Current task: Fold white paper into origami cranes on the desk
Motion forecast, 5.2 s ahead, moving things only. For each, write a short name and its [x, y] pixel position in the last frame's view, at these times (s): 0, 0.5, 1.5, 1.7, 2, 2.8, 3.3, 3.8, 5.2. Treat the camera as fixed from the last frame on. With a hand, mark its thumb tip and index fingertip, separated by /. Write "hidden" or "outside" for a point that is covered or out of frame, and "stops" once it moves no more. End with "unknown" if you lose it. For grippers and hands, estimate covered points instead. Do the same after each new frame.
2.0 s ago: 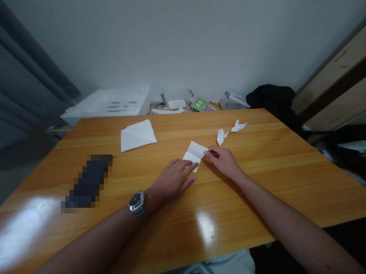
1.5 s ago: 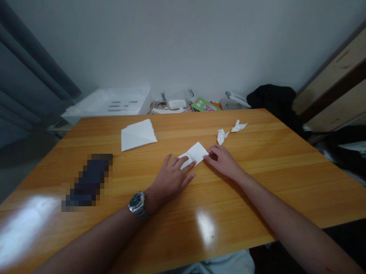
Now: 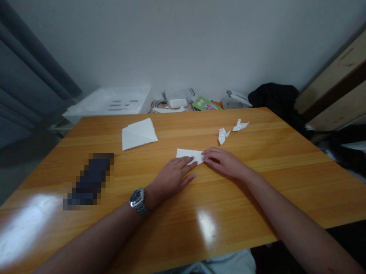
left hand: [194, 177]/[197, 164] [194, 178]/[198, 166] [196, 181]/[200, 167] [197, 182]/[199, 168] [197, 182]/[199, 168] [196, 180]/[200, 169] [197, 181]/[201, 169] [194, 179]/[200, 170] [199, 186]/[202, 169]

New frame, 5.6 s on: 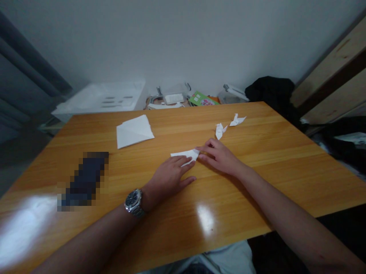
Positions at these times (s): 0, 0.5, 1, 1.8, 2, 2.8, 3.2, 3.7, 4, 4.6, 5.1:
left hand: [194, 179]/[196, 163] [193, 179]/[196, 165] [192, 177]/[195, 166] [191, 177]/[194, 163] [191, 177]/[194, 164] [193, 181]/[199, 167] [193, 181]/[198, 169] stops
right hand: [201, 156]/[195, 150] [201, 165]/[192, 160] [200, 165]/[192, 160] [203, 168]/[193, 159] [203, 169]/[193, 160] [200, 154]/[200, 155] [198, 154]/[202, 154] stops

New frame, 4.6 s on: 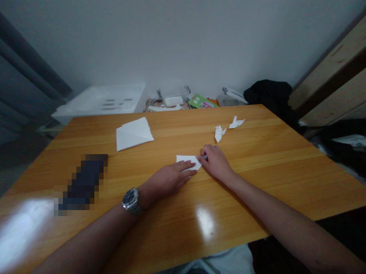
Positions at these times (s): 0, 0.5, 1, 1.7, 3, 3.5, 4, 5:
white paper folded into a triangle: [189, 161] [189, 161] [189, 161] [187, 154] stops
left hand: [190, 177]/[196, 172] [190, 177]/[196, 172] [191, 179]/[197, 173] [189, 175]/[192, 166] stops
right hand: [198, 156]/[202, 157] [198, 156]/[202, 157] [198, 156]/[202, 156] [199, 162]/[194, 159] [206, 151]/[203, 148] [203, 155]/[198, 151] [203, 156]/[198, 151] [200, 165]/[193, 155]

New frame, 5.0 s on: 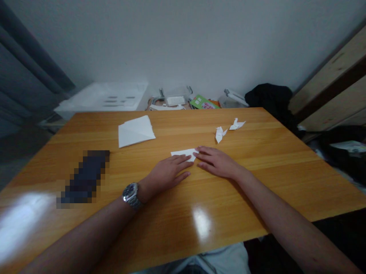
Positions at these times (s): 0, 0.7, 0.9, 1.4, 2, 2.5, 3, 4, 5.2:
left hand: [189, 174]/[193, 164] [189, 173]/[192, 167] [189, 173]/[192, 167] [189, 174]/[192, 166] [185, 173]/[191, 164] [187, 172]/[191, 164] [188, 171]/[187, 167] [185, 167]/[187, 161] [184, 158]/[184, 159]
right hand: [200, 164]/[193, 155] [201, 173]/[192, 160] [202, 164]/[193, 157] [209, 151]/[202, 143] [198, 172]/[190, 160] [203, 157]/[199, 146] [202, 156]/[196, 149] [199, 162]/[196, 162] [197, 164]/[195, 152]

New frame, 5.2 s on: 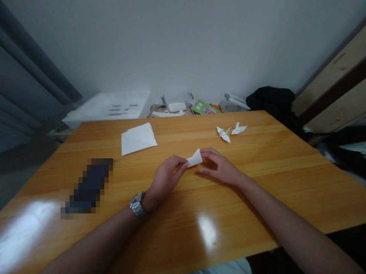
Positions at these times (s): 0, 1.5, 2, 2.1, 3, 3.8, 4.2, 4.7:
white paper folded into a triangle: [194, 159] [199, 175] [202, 173] [203, 173] [192, 161] [194, 163] [195, 168] [194, 167]
left hand: [187, 164]/[187, 165] [187, 160]/[185, 165] [195, 180]/[200, 173] [197, 185]/[201, 175] [189, 174]/[192, 166] [195, 184]/[200, 172] [197, 187]/[200, 175] [197, 187]/[201, 176]
right hand: [200, 171]/[198, 159] [198, 168]/[199, 171] [199, 166]/[199, 166] [200, 165]/[198, 165] [206, 168]/[202, 168] [206, 162]/[205, 164] [202, 162]/[203, 162] [203, 162]/[204, 163]

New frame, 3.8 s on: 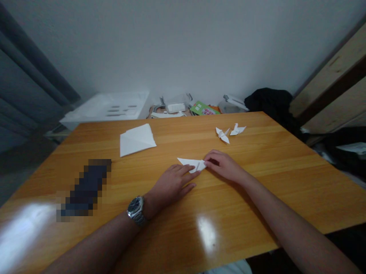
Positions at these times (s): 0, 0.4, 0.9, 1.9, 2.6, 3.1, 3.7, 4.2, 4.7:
left hand: [194, 185]/[199, 173] [196, 188]/[199, 176] [196, 188]/[200, 177] [196, 190]/[202, 180] [198, 193]/[202, 178] [195, 188]/[200, 174] [196, 190]/[200, 173] [195, 187]/[199, 173] [196, 187]/[200, 173]
right hand: [206, 163]/[205, 165] [201, 163]/[202, 163] [202, 163]/[204, 163] [202, 163]/[203, 163] [202, 164]/[203, 163] [202, 161]/[200, 158] [202, 164]/[197, 163] [202, 166]/[197, 162] [204, 172]/[197, 169]

